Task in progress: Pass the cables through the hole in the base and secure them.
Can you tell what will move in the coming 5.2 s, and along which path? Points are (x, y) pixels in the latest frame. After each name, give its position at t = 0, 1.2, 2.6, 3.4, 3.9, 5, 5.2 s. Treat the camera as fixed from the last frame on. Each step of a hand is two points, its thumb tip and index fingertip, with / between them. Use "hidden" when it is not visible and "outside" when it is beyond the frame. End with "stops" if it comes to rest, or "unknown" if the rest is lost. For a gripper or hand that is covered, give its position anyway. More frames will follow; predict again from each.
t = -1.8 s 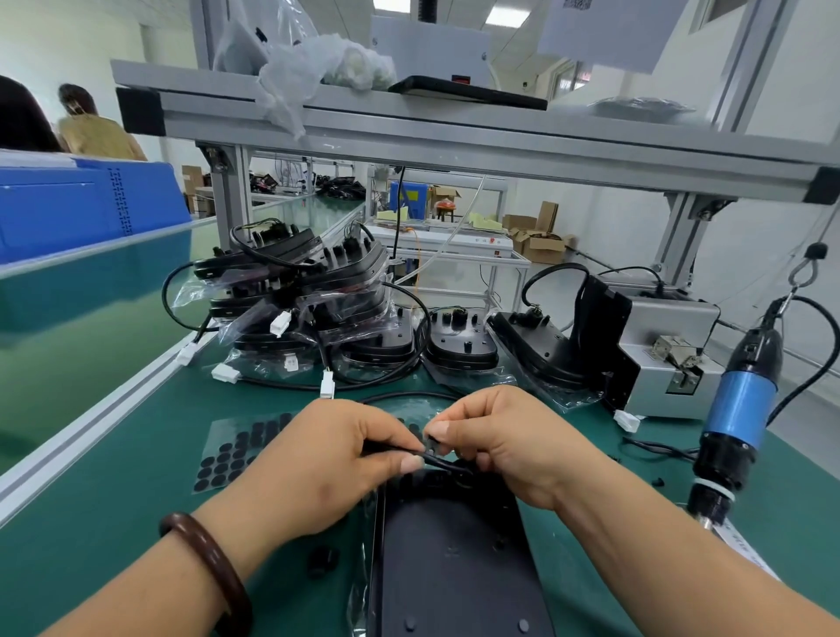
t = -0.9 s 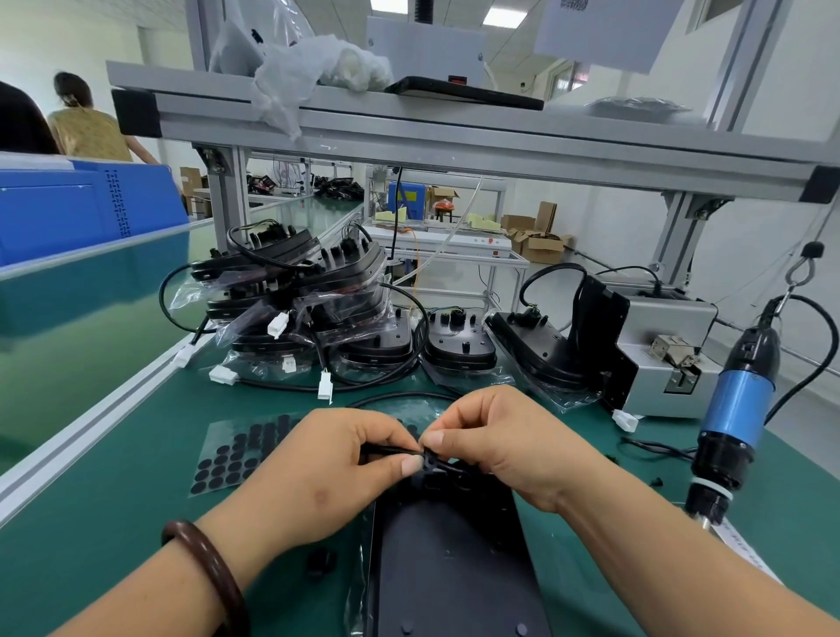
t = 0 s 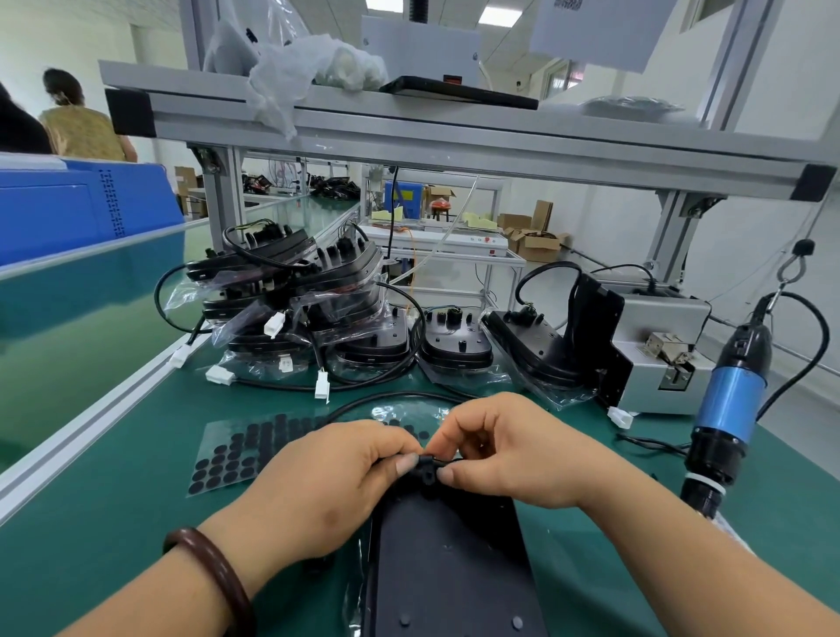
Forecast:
black power cable with white connector: (383, 395) (400, 399) (390, 397) (389, 396) (385, 399) stops
left hand: (416, 452)/(417, 462) (441, 492)/(452, 443) (436, 461)/(440, 452) (428, 449)/(431, 458) (414, 453)/(430, 452) (406, 443)/(422, 444) (407, 445)/(417, 445)
right hand: (438, 476)/(429, 466) (548, 399)/(537, 405) (427, 448)/(427, 454) (435, 464)/(420, 452) (430, 458)/(426, 464) stops

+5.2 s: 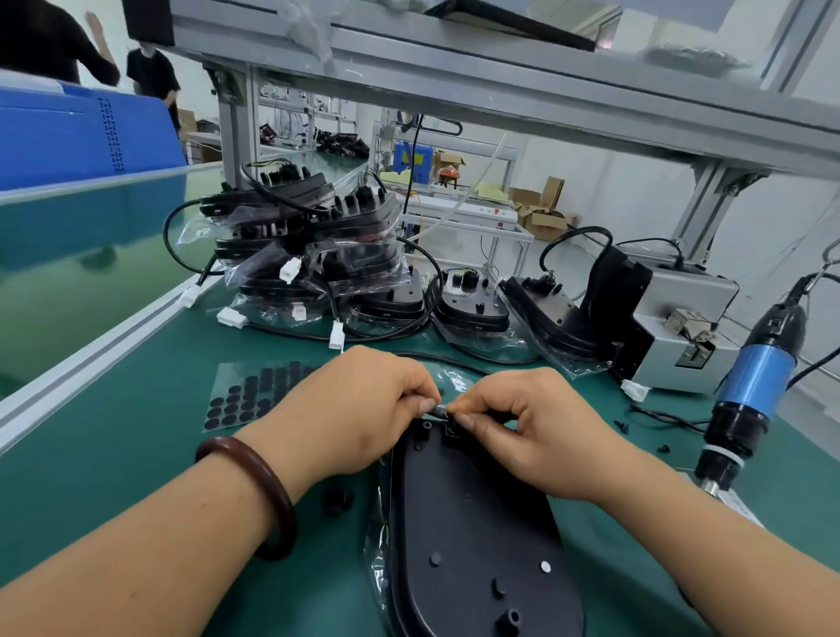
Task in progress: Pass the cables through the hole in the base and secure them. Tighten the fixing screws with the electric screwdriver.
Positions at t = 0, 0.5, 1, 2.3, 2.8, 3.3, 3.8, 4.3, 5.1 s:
black power cable with white connector: (407, 353) (407, 354) (405, 356) (405, 348) (394, 346) (396, 348) (404, 348) (380, 348) (362, 349)
small black cable clamp: (442, 414) (438, 416) (435, 417) hidden (460, 427) stops
blue and black electric screwdriver: (756, 381) (756, 381) (756, 381) (756, 381) (756, 381) (755, 378) (756, 378) (788, 358) (603, 220)
left hand: (431, 396)/(440, 398) (430, 397)/(439, 406) (426, 398)/(447, 399) (475, 445)/(482, 426) (473, 442)/(461, 422) (474, 440)/(460, 420) (475, 444)/(462, 422) (472, 439)/(461, 414) (476, 435)/(464, 410)
right hand: (460, 414)/(455, 419) (460, 419)/(470, 431) (458, 425)/(470, 442) (481, 441)/(453, 439) (517, 405)/(481, 372) (759, 326)/(766, 345) (725, 352)/(737, 379) (732, 328)/(743, 358) (540, 204)/(565, 204)

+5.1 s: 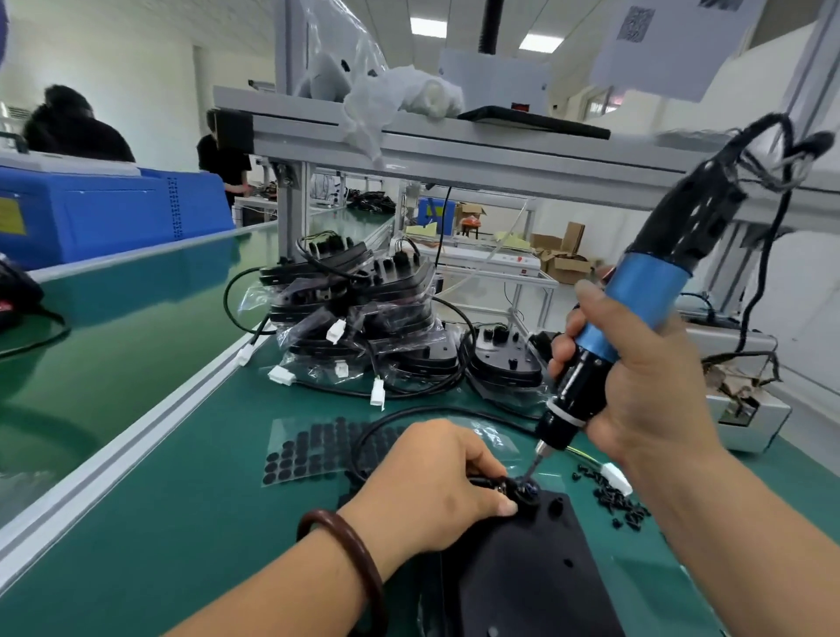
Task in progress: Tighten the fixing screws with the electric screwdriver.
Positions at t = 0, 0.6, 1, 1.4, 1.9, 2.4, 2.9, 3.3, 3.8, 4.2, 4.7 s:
blue and black electric screwdriver: (634, 305) (610, 313) (594, 313) (602, 309) (590, 309) (573, 313) stops
right hand: (574, 288)/(596, 283) (554, 296)/(570, 292) (533, 300)/(554, 293) (544, 296)/(561, 284) (529, 297)/(549, 294) (510, 307)/(523, 285) (510, 314)/(525, 287) (509, 324)/(514, 274) (507, 326)/(507, 272) (500, 330)/(510, 279) (501, 338)/(499, 281)

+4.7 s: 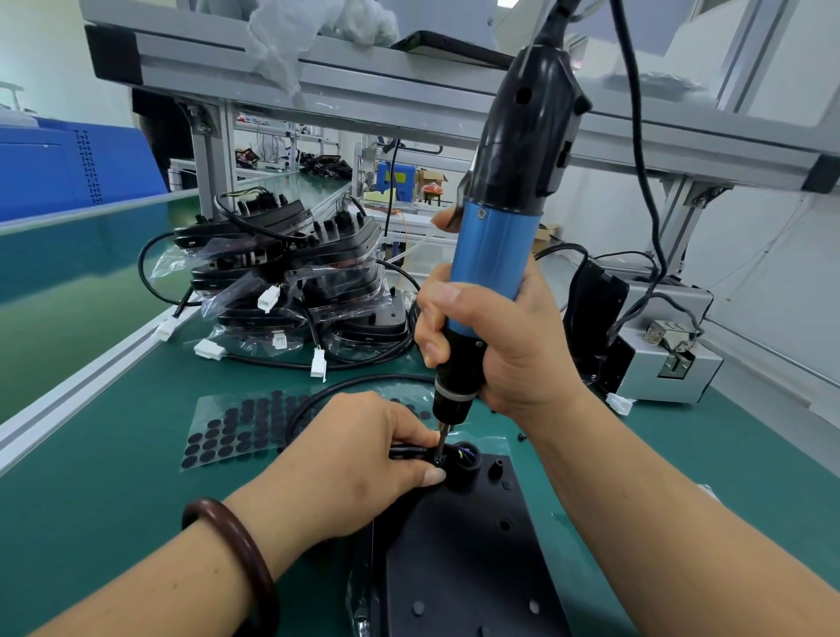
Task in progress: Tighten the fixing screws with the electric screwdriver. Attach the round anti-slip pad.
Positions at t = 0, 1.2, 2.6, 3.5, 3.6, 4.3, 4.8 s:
black power cable with white connector: (349, 382) (350, 382) (391, 382) (388, 382) (378, 450) stops
blue and black electric screwdriver: (492, 257) (492, 257) (704, 356) (699, 380) (704, 380) (724, 386) (724, 386)
clear sheet of round black pads: (259, 424) (259, 424) (259, 424) (259, 424) (259, 424) (259, 424) (279, 400)
left hand: (449, 463)/(449, 432) (447, 465)/(448, 438) (445, 470)/(450, 433) (451, 466)/(456, 426) (435, 430)/(444, 398) (425, 432)/(397, 377) (416, 406)/(411, 386)
right hand: (424, 292)/(424, 228) (424, 291)/(429, 229) (674, 332)/(675, 335) (706, 335)/(713, 389) (712, 336)/(716, 387) (434, 398)/(431, 375) (421, 412)/(423, 367)

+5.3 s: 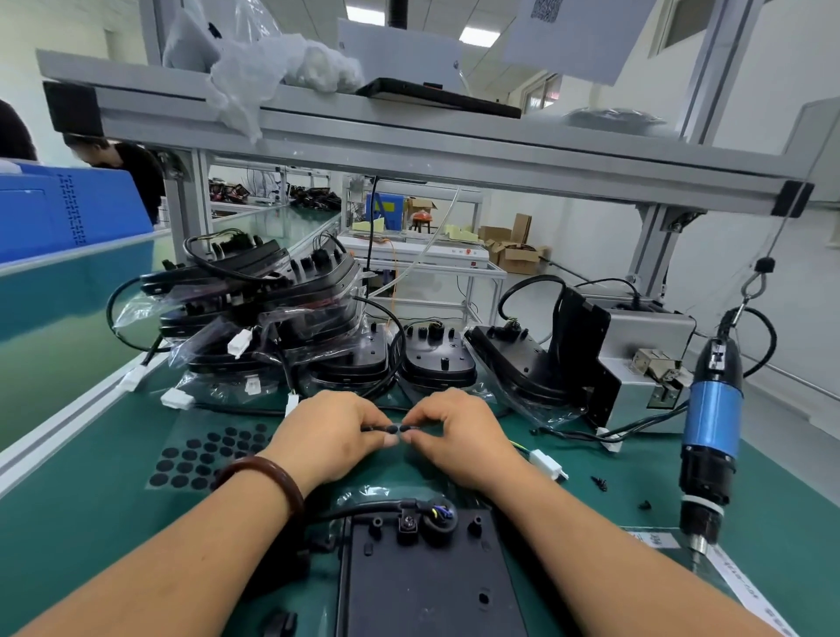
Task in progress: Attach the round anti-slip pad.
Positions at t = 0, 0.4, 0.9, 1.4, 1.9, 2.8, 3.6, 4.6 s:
clear sheet of round black pads: (236, 449) (235, 445) (232, 446) (227, 450) (225, 453) outside stops
round black anti-slip pad: hidden hidden hidden (406, 431) (410, 422) (418, 403) (417, 379) (413, 362)
round black anti-slip pad: hidden hidden hidden (392, 430) (393, 431) hidden (404, 376) (407, 373)
left hand: (399, 433)/(398, 425) (398, 429)/(396, 425) (393, 431)/(398, 427) (393, 431)/(398, 425) (394, 432)/(399, 425) (416, 412)/(422, 412) (405, 387)/(421, 382) (408, 385)/(415, 340)
right hand: (399, 430)/(397, 425) (398, 427)/(395, 425) (399, 427)/(401, 423) (400, 434)/(400, 416) (405, 428)/(405, 429) (413, 409)/(423, 411) (419, 375)/(413, 389) (409, 361)/(407, 378)

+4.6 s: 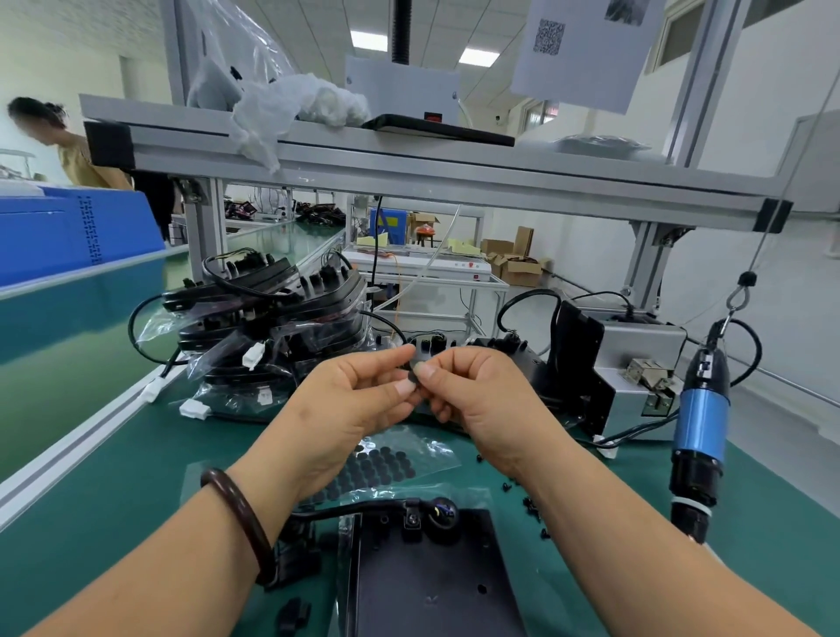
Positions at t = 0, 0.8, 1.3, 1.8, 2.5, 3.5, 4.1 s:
round black anti-slip pad: (416, 370) (470, 476) (487, 563) (485, 562) (481, 559) (482, 562) hidden
left hand: (412, 391)/(418, 350) (434, 509)/(448, 457) (440, 589)/(463, 553) (437, 588)/(434, 589) (437, 591)/(435, 597) (437, 590)/(441, 600) (440, 611)/(458, 629)
right hand: (412, 369)/(411, 385) (477, 480)/(497, 516) (488, 563)/(537, 607) (482, 560)/(529, 602) (475, 565)/(505, 594) (481, 565)/(517, 580) (515, 501)/(519, 547)

